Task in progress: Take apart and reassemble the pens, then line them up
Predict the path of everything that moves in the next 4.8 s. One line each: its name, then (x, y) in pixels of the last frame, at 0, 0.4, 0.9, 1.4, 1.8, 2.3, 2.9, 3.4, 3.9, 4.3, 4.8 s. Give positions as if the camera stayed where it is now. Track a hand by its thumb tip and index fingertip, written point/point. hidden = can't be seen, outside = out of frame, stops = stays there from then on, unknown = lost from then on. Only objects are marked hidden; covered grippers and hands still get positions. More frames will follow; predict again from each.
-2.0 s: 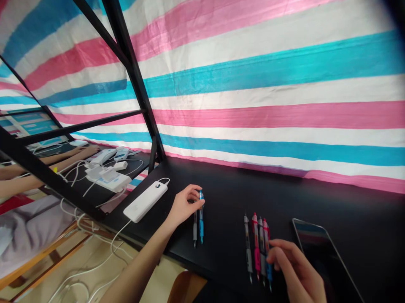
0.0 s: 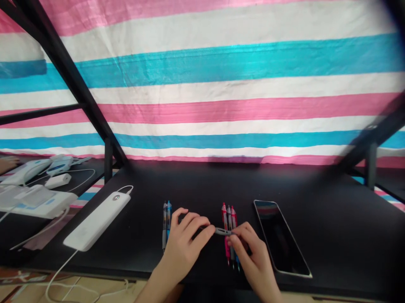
clear pen with grey grip: (211, 228) (210, 232) (207, 230) (208, 232) (208, 236) (206, 233) (210, 234) (209, 233) (209, 233) (211, 232) (203, 228)
left hand: (205, 228)/(215, 233) (205, 230)/(213, 227) (208, 230)/(206, 225) (209, 231)/(207, 230) (214, 235)/(210, 233) (212, 231)/(205, 229) (214, 234)/(211, 231) (211, 233)/(207, 229) (210, 233)/(205, 228) (208, 231)/(202, 226) (198, 227)/(193, 223)
right hand: (232, 235)/(229, 246) (235, 236)/(233, 247) (234, 235)/(231, 246) (231, 237)/(226, 244) (231, 239)/(225, 244) (232, 235)/(234, 247) (240, 230)/(236, 244) (236, 233)/(235, 245) (236, 234)/(233, 244) (236, 236)/(234, 237) (255, 233)/(254, 235)

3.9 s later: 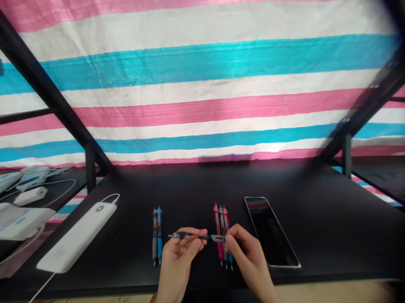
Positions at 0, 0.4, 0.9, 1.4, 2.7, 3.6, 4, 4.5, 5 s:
clear pen with grey grip: (200, 237) (203, 235) (194, 233) (197, 234) (201, 237) (199, 237) (200, 237) (197, 239) (185, 237)
left hand: (201, 237)/(196, 233) (199, 236)/(192, 230) (188, 233)/(184, 229) (192, 234)/(189, 234) (197, 237)/(192, 234) (197, 235)/(191, 232) (197, 236)/(193, 232) (193, 236)/(190, 231) (178, 227)/(164, 205)
right hand: (227, 235)/(225, 245) (227, 237)/(226, 238) (245, 232)/(245, 234) (245, 233)/(245, 234) (225, 242)/(227, 233) (226, 238)/(225, 252) (227, 239)/(230, 262) (226, 242)/(230, 267) (234, 238)/(241, 263)

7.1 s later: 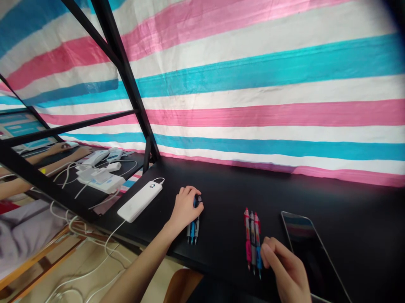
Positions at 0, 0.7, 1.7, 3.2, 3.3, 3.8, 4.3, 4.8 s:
clear pen with grey grip: (197, 221) (199, 203) stops
pink pen: (248, 239) (248, 239) (232, 232) (229, 231) stops
left hand: (199, 203)/(201, 197) (240, 242)/(252, 238) (229, 229)/(244, 236) (222, 222)/(214, 222) (222, 222)/(214, 221) (221, 221)/(212, 220) stops
right hand: (263, 244)/(270, 270) (269, 242)/(274, 267) (257, 238)/(257, 257) (257, 237)/(255, 248) (257, 237)/(256, 246) (261, 237)/(256, 236) (258, 237)/(256, 239) (259, 237)/(255, 236)

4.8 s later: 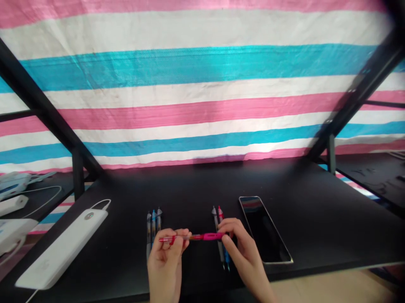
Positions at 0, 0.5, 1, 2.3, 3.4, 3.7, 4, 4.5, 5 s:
left hand: (181, 235)/(174, 235) (180, 236)/(173, 236) (182, 237)/(174, 234) (177, 241)/(163, 234) (188, 244)/(177, 240) (186, 243)/(174, 239) (186, 242)/(174, 238) (184, 241)/(172, 236) (183, 241)/(172, 235)
right hand: (222, 236)/(219, 237) (222, 236)/(220, 236) (221, 236)/(217, 234) (242, 230)/(240, 231) (223, 238)/(223, 251) (225, 238)/(220, 232) (223, 239)/(218, 244) (219, 240)/(217, 236) (219, 243)/(219, 246)

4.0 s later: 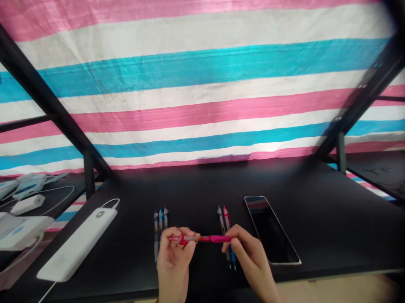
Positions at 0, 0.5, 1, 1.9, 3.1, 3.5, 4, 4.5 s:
pink pen: (202, 239) (201, 237) (200, 238) (189, 250) (188, 244) (187, 245) (164, 237) (163, 241)
left hand: (193, 239)/(181, 236) (191, 239)/(179, 234) (190, 238)/(178, 233) (182, 233)/(172, 217) (180, 219)/(172, 207) (182, 219)/(175, 208) (170, 209)/(164, 200) (176, 210)/(174, 200)
right hand: (229, 238)/(224, 242) (225, 239)/(223, 234) (225, 241)/(225, 244) (237, 239)/(231, 249) (236, 238)/(231, 251) (236, 238)/(233, 251) (236, 243)/(233, 253) (235, 243)/(234, 252)

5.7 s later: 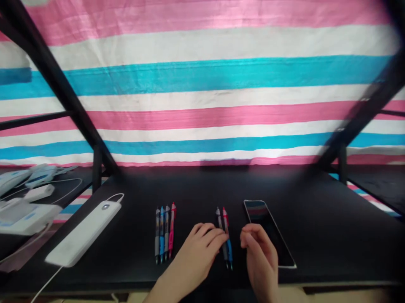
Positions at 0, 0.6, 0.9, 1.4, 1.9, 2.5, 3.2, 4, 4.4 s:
grey and black pen: (221, 230) (209, 239) (207, 233) stops
left hand: (214, 250)/(233, 238) (199, 237)/(215, 241) (198, 234)/(216, 232) (197, 231)/(190, 222) (196, 228)/(190, 226) (195, 230)/(189, 231) stops
right hand: (247, 231)/(245, 232) (242, 230)/(237, 231) (230, 234)/(226, 240) (234, 231)/(231, 247) (226, 237)/(223, 240) (227, 238)/(223, 243) (228, 233)/(227, 241) (231, 231)/(227, 236) (231, 233)/(227, 234)

